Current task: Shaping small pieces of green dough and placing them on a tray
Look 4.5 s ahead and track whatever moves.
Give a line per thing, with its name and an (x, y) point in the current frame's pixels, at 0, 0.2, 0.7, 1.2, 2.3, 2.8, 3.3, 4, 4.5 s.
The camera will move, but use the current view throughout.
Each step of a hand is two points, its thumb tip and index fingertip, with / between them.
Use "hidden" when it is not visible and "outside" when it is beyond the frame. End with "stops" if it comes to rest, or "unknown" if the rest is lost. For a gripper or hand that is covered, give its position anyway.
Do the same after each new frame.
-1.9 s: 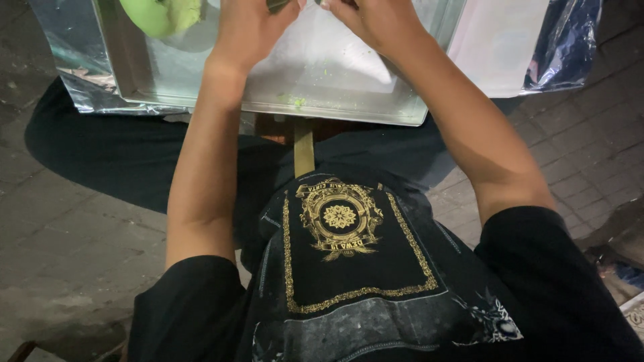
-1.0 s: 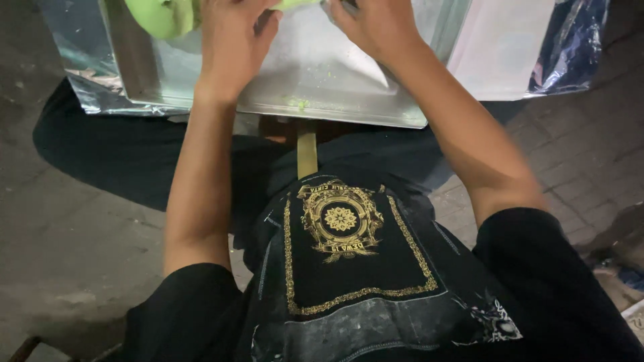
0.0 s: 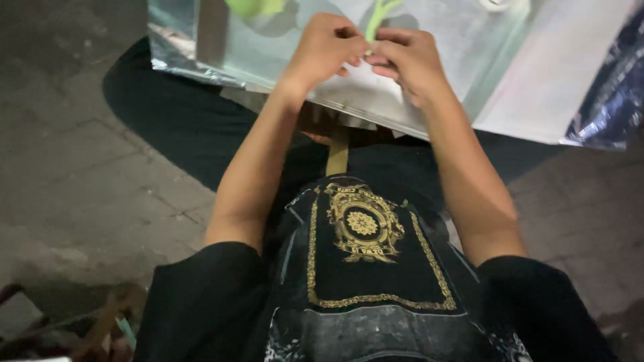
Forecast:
left hand: (370, 43)/(362, 53) (362, 49)/(365, 57) (359, 56)/(357, 67) (372, 57)/(364, 67) (377, 45)/(373, 59) (376, 48)/(366, 59) (379, 40)/(380, 50) (377, 44)/(369, 50) (374, 47)/(373, 50)
right hand: (373, 45)/(373, 35) (371, 51)/(369, 42) (370, 55)/(376, 40) (369, 58)/(374, 52) (382, 48)/(372, 42) (386, 50)/(372, 45) (383, 43)/(377, 37) (381, 45)/(377, 34) (383, 50)/(373, 28)

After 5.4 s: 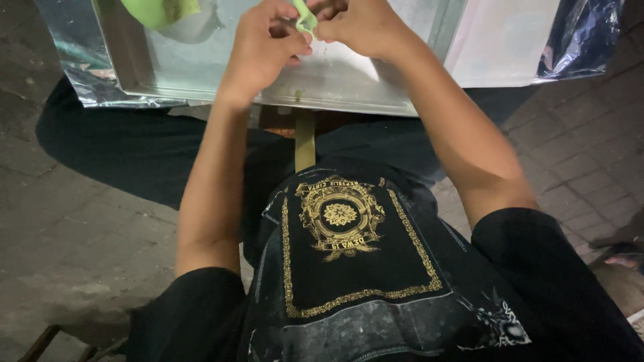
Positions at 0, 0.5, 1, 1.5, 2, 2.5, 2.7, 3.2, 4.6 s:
left hand: (308, 38)/(297, 21) (300, 37)/(306, 18) (302, 37)/(306, 24) (303, 33)/(308, 25) (300, 27)/(295, 22) (299, 27)/(283, 31) (300, 28)/(292, 26) (298, 20)/(300, 17) (312, 22)/(306, 22)
right hand: (323, 36)/(312, 16) (321, 28)/(308, 14) (316, 34)/(304, 14) (311, 33)/(303, 16) (309, 36)/(300, 16) (307, 28)/(312, 25) (308, 29)/(309, 25) (304, 24)/(312, 27) (316, 19)/(319, 22)

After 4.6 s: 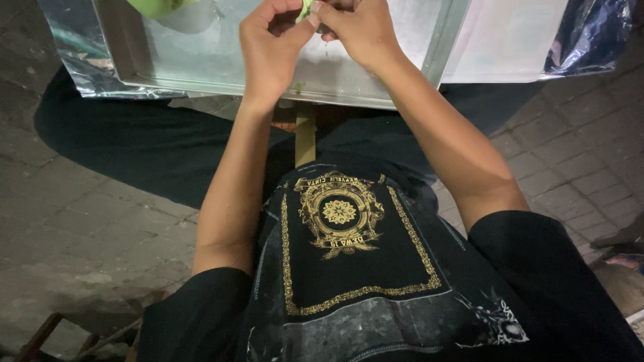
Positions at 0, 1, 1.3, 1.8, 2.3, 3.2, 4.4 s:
small branched piece of green dough: (305, 9) (294, 14) (295, 17) outside (308, 9) (307, 10) (321, 19)
left hand: (314, 12)/(307, 11) (289, 22)/(290, 2) (280, 24)/outside outside/(301, 4) (296, 5)/(300, 14) (299, 20)/(301, 3) unknown
right hand: (319, 9)/(322, 12) (305, 13)/(312, 16) (303, 16)/(305, 19) unknown

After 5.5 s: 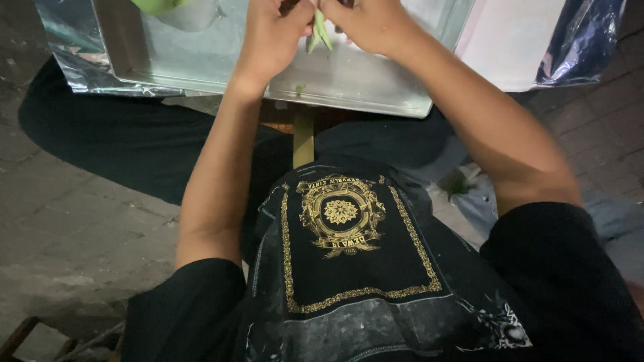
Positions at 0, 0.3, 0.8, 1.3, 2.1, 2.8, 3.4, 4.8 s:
small branched piece of green dough: (319, 27) (318, 27) (321, 29) (329, 1) (329, 4) outside stops
left hand: outside/(307, 11) outside/(299, 11) (314, 8)/(315, 7) outside outside/(317, 9) outside/(313, 4) (327, 1)/outside (328, 1)/outside

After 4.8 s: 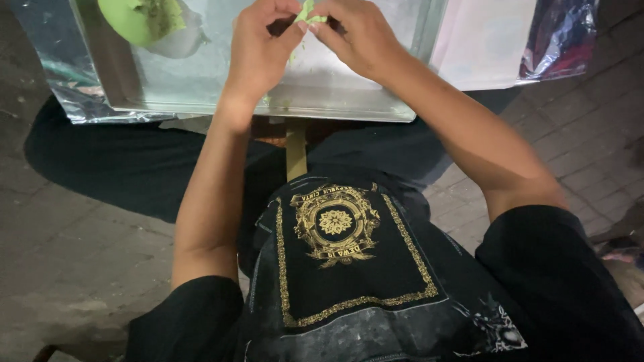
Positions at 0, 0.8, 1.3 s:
right hand: (313, 23)/(312, 27) (317, 26)/(318, 11) unknown

